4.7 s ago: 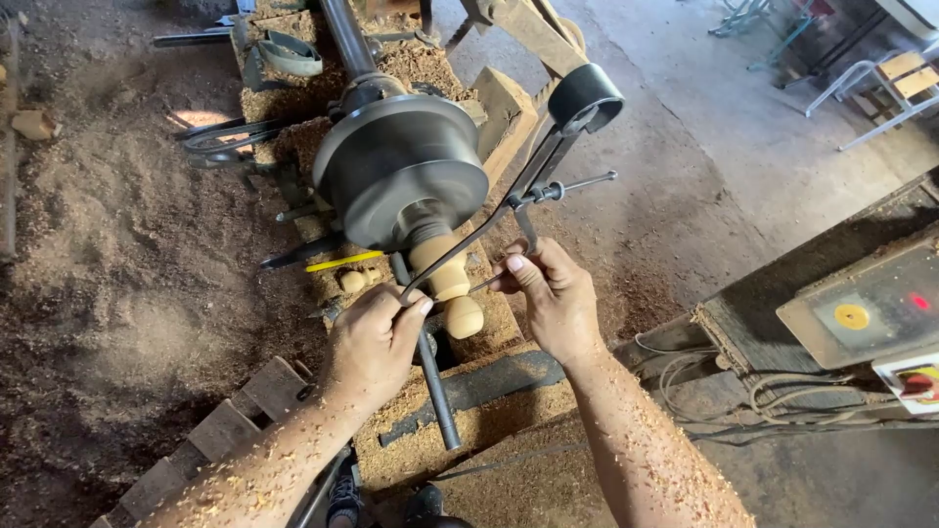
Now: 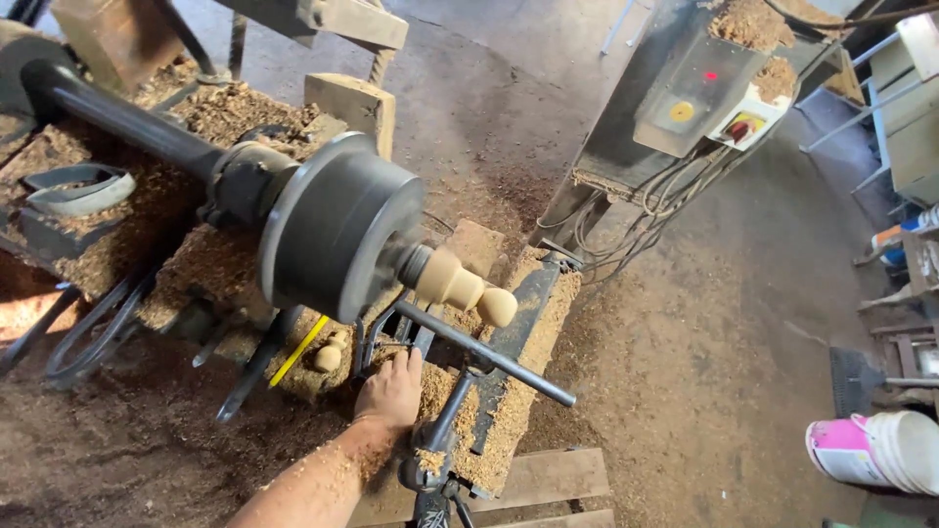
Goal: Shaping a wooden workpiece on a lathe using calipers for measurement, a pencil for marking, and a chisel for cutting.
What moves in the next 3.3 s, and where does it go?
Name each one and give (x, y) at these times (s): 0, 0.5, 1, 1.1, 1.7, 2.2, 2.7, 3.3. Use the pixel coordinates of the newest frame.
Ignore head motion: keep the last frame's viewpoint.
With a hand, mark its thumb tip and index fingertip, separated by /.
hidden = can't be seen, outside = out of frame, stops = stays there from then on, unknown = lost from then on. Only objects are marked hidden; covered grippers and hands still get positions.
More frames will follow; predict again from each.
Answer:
flat dark steel chisel: (421, 346) (417, 349) (351, 431) (330, 456) (404, 458) (411, 439) (412, 425) (411, 421)
left hand: (413, 379)/(415, 353) (431, 384)/(425, 362) (351, 472)/(348, 415) (321, 511)/(324, 436) (399, 498)/(381, 418) (402, 479)/(386, 441) (409, 457)/(395, 428) (407, 450)/(400, 424)

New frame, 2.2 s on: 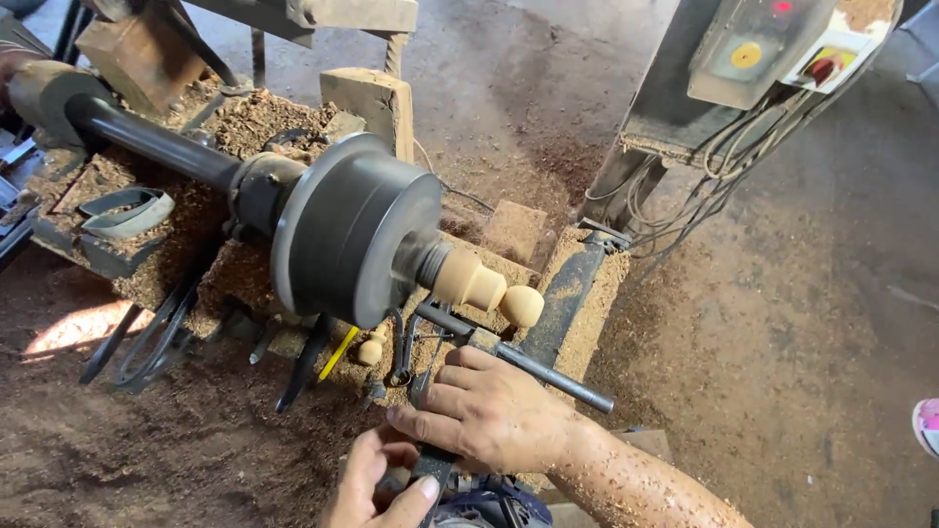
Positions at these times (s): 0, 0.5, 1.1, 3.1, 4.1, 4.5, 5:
flat dark steel chisel: (437, 455) (436, 441) (437, 436) stops
left hand: (433, 492)/(419, 450) (437, 472)/(426, 438) (437, 463)/(432, 432) unknown
right hand: (428, 437)/(396, 408) (423, 421)/(399, 392) (420, 413)/(403, 395) (417, 393)/(410, 395) (414, 395)/(401, 394) stops

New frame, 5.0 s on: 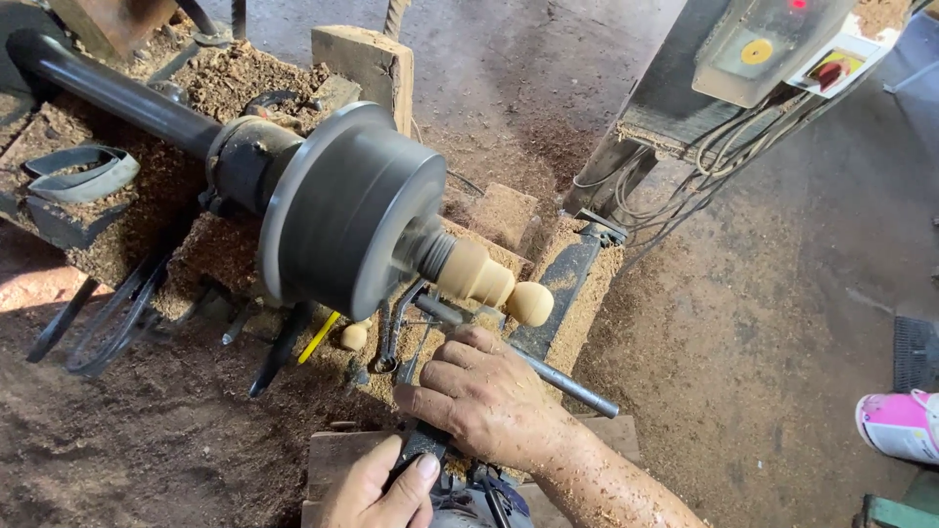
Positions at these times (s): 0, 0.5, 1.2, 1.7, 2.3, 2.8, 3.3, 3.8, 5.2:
left hand: (434, 458)/(443, 478) (434, 455)/(429, 492) (435, 455)/(433, 493) (436, 455)/(432, 491) (439, 460)/(433, 494) (439, 453)/(440, 482) (436, 455)/(443, 481) (437, 452)/(430, 491) (434, 449)/(420, 489)
right hand: (412, 396)/(400, 398) (406, 392)/(389, 394) (421, 417)/(407, 392) (425, 396)/(402, 390) (415, 396)/(402, 394) (410, 395)/(396, 392) (405, 390)/(392, 396) (396, 397)/(391, 400) (396, 394)/(394, 398)

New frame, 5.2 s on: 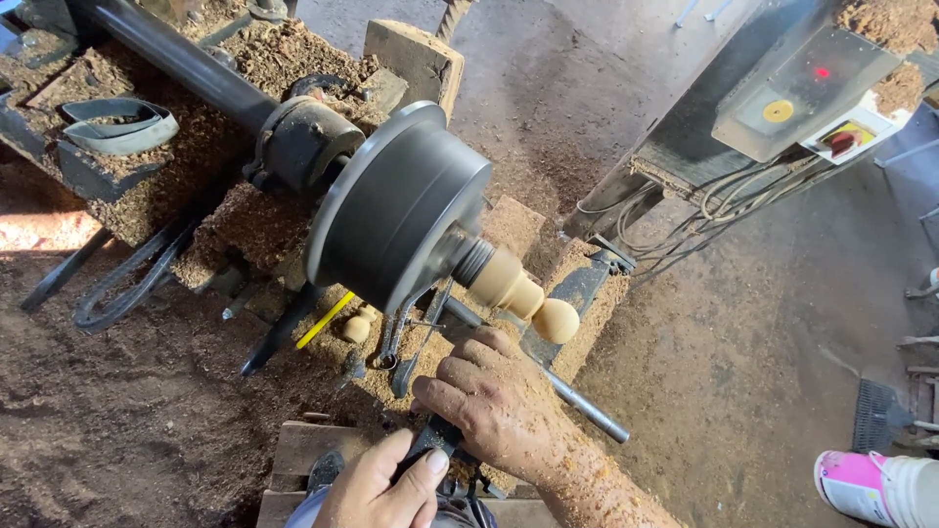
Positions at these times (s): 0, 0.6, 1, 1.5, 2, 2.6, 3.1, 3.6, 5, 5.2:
right hand: (426, 392)/(420, 396) (421, 389)/(418, 399) (425, 390)/(417, 397) (420, 392)/(414, 399) (430, 388)/(415, 399) (439, 392)/(415, 386) (449, 399)/(426, 389) (454, 416)/(432, 390) stops

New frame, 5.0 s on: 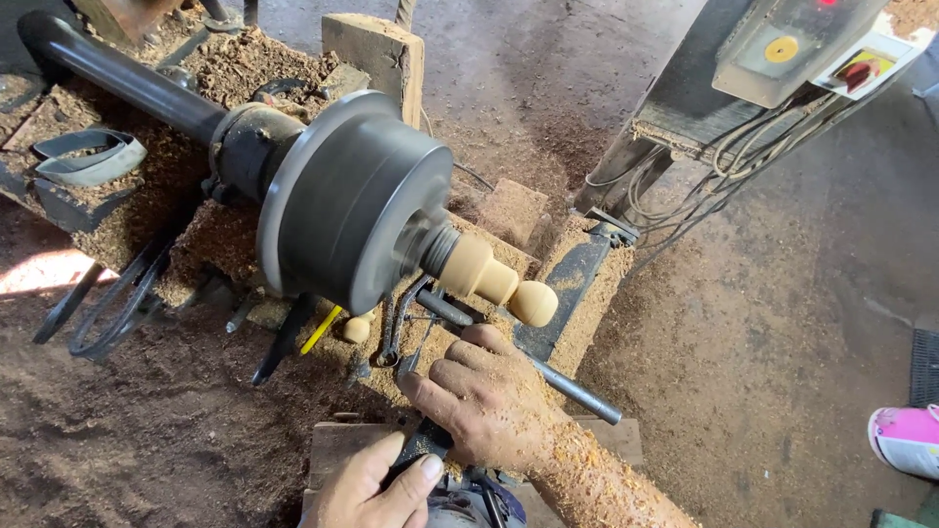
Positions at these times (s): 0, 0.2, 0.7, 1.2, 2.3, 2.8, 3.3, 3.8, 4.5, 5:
left hand: (437, 460)/(434, 488) (437, 462)/(433, 487) (438, 462)/(428, 490) (436, 461)/(432, 488) (437, 459)/(428, 492) (436, 458)/(431, 491) (435, 457)/(426, 494) (435, 454)/(428, 493) (432, 453)/(423, 489) (429, 451)/(414, 490)
right hand: (418, 408)/(403, 381) (420, 412)/(402, 381) (426, 404)/(401, 383) (419, 395)/(400, 388) (414, 393)/(395, 389) (412, 393)/(396, 389) (409, 392)/(396, 393) (403, 394)/(392, 391) (398, 394)/(385, 391) (388, 395)/(384, 387)

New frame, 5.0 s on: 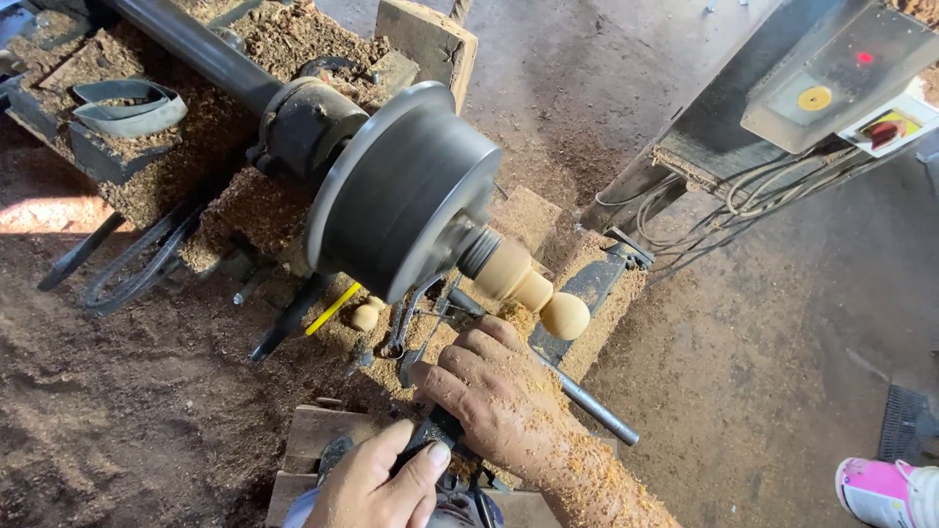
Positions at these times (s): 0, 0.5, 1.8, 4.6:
flat dark steel chisel: (442, 422) (440, 421) (444, 427) (451, 342)
left hand: (444, 448)/(424, 486) (444, 445)/(425, 483) (446, 454)/(435, 476) (453, 377)/(444, 363)
right hand: (418, 387)/(414, 379) (413, 388)/(414, 378) (444, 390)/(426, 387) unknown

